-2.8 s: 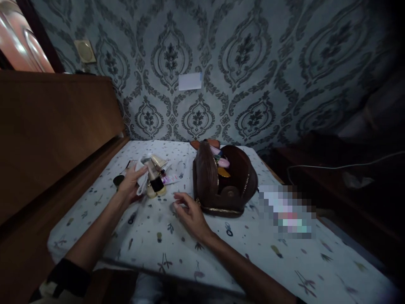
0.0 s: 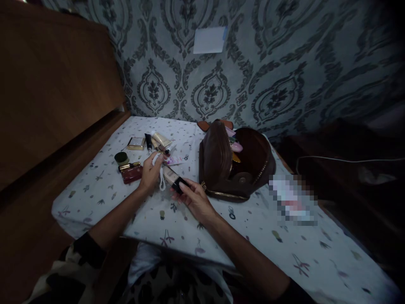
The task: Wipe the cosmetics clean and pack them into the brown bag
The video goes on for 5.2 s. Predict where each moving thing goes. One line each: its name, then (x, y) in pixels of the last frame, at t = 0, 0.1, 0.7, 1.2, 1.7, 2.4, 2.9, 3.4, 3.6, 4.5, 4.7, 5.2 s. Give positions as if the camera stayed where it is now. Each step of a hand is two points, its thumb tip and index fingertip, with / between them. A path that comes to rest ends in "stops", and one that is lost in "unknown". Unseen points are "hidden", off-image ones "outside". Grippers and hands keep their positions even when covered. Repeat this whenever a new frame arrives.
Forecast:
white wipe: (161, 174) (163, 175) (169, 173) (164, 180) (165, 183) (165, 188) (169, 191) (167, 189) (166, 186) (168, 185) (169, 186) (165, 179)
beige foundation bottle with black cap: (174, 180) (175, 179) (177, 182) (180, 179) (180, 186) (180, 181) (189, 175) (180, 182) (179, 178) (181, 179) (183, 180) (184, 176)
left hand: (164, 154)/(166, 160) (168, 157)/(171, 161) (175, 165)/(176, 167) (167, 158)/(167, 171) (180, 176)/(177, 184) (171, 162)/(164, 176) (176, 165)/(171, 179) (177, 167)/(181, 165) (172, 161)/(177, 164) (171, 162)/(176, 165) (172, 162)/(178, 164) (161, 153)/(168, 152)
right hand: (179, 184)/(174, 180) (179, 184)/(176, 178) (176, 190)/(175, 176) (182, 182)/(183, 176) (176, 191)/(176, 186) (178, 186)/(181, 176) (184, 182)/(180, 175) (179, 185)/(178, 191) (179, 184)/(178, 190) (184, 184)/(181, 189) (185, 183)/(184, 191) (188, 178)/(183, 185)

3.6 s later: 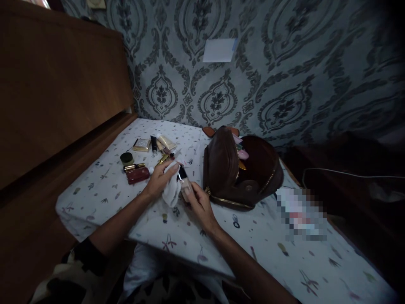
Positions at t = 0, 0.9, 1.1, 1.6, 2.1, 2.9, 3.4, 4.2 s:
white wipe: (171, 188) (173, 188) (174, 189) (170, 182) (173, 186) (170, 187) (168, 191) (182, 192)
beige foundation bottle with black cap: (184, 182) (187, 182) (188, 183) (189, 180) (185, 182) (178, 184) (177, 184) (191, 176)
left hand: (179, 164)/(183, 167) (178, 165)/(182, 168) (179, 165)/(184, 168) (168, 155)/(175, 155) (181, 166)/(181, 163) (166, 158)/(173, 169) (172, 160)/(173, 170) (191, 183)/(194, 183)
right hand: (185, 188)/(182, 193) (190, 188)/(186, 193) (191, 187)/(188, 195) (194, 182)/(188, 189) (186, 188)/(183, 181) (180, 195)/(178, 184) (181, 198)/(176, 189) (185, 190)/(187, 183)

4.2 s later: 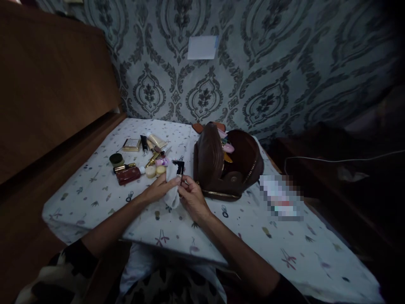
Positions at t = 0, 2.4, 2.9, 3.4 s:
white wipe: (172, 187) hidden (163, 181) (172, 178)
beige foundation bottle with black cap: (180, 171) (263, 145) (249, 157) (245, 163)
right hand: (174, 186)/(176, 179) (256, 153)/(256, 141) (245, 163)/(245, 152) (245, 167)/(244, 161)

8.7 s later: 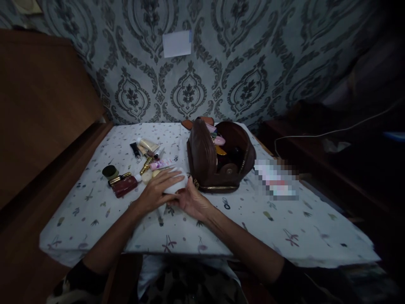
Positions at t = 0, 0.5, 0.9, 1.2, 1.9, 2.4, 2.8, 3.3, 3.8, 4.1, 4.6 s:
white wipe: (175, 183) (171, 179) (173, 180) (171, 179) (167, 174) (161, 176) (168, 175) (167, 178) (186, 186) (183, 188) (186, 178)
square gold compact with glitter lid: (180, 191) (183, 184) (183, 185) (180, 179) (180, 177) (177, 178) (178, 178) (181, 174) (191, 173) (188, 178) (184, 191)
left hand: (180, 197)/(185, 177) (180, 202)/(174, 162) (180, 207)/(172, 162) (179, 197)/(172, 166) (168, 182)/(172, 165) (168, 180)/(168, 167) (176, 195)/(170, 162) (164, 180)/(172, 172) (181, 201)/(191, 193) (178, 199)/(181, 201) (177, 191)/(185, 178)
right hand: (187, 175)/(173, 183) (179, 183)/(171, 175) (177, 184)/(173, 170) (184, 172)/(175, 167) (181, 175)/(179, 168) (180, 180)/(179, 170) (177, 181)/(178, 174) (183, 174)/(178, 177) (194, 169)/(182, 175) (196, 169)/(179, 174) (179, 178)/(175, 178)

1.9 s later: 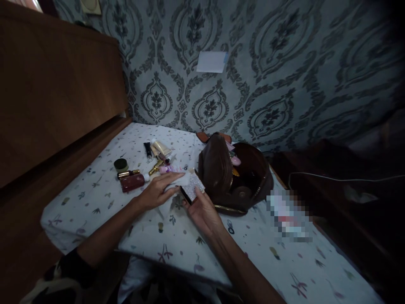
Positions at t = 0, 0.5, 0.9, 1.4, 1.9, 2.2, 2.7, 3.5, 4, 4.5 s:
white wipe: (180, 181) (173, 182) (180, 182) (179, 185) (196, 198) (193, 198) (198, 189) (165, 188) (169, 184) (167, 183)
square gold compact with glitter lid: (192, 187) (189, 187) (189, 188) (193, 184) (204, 186) (200, 190) (193, 202) (181, 195) (184, 197) hidden
left hand: (179, 189)/(187, 173) (179, 187)/(181, 173) (184, 204)/(185, 169) (176, 186)/(185, 180) (188, 211)/(200, 206) (186, 209)/(188, 211) (187, 201)/(198, 189) (174, 177)/(173, 181) (175, 182)/(177, 181) (172, 178)/(173, 175)
right hand: (194, 185)/(191, 177) (191, 189)/(192, 180) (188, 191)/(189, 183) (195, 185)/(189, 187) (208, 182)/(193, 185) (210, 183)/(191, 184) (190, 187)/(186, 187) (191, 184)/(179, 187) (193, 202)/(191, 197) unknown

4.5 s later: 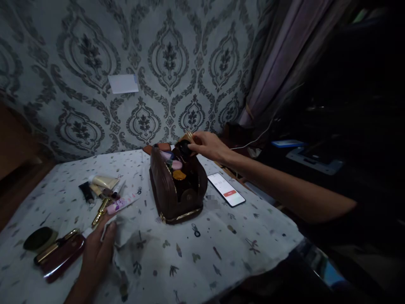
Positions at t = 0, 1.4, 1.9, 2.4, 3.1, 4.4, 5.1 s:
white wipe: (110, 231) (134, 238) (139, 239) (140, 242) (138, 242) (75, 255) (89, 261)
dark red bottle with white cap: (64, 258) (64, 258) (64, 258) (64, 258) (64, 258) (66, 261) (104, 258)
left hand: (114, 221)/(118, 213) (137, 235)/(141, 228) (139, 238)/(143, 231) (141, 239)/(144, 234) (141, 238)/(144, 234) (83, 251)/(77, 233) (102, 258)/(101, 236)

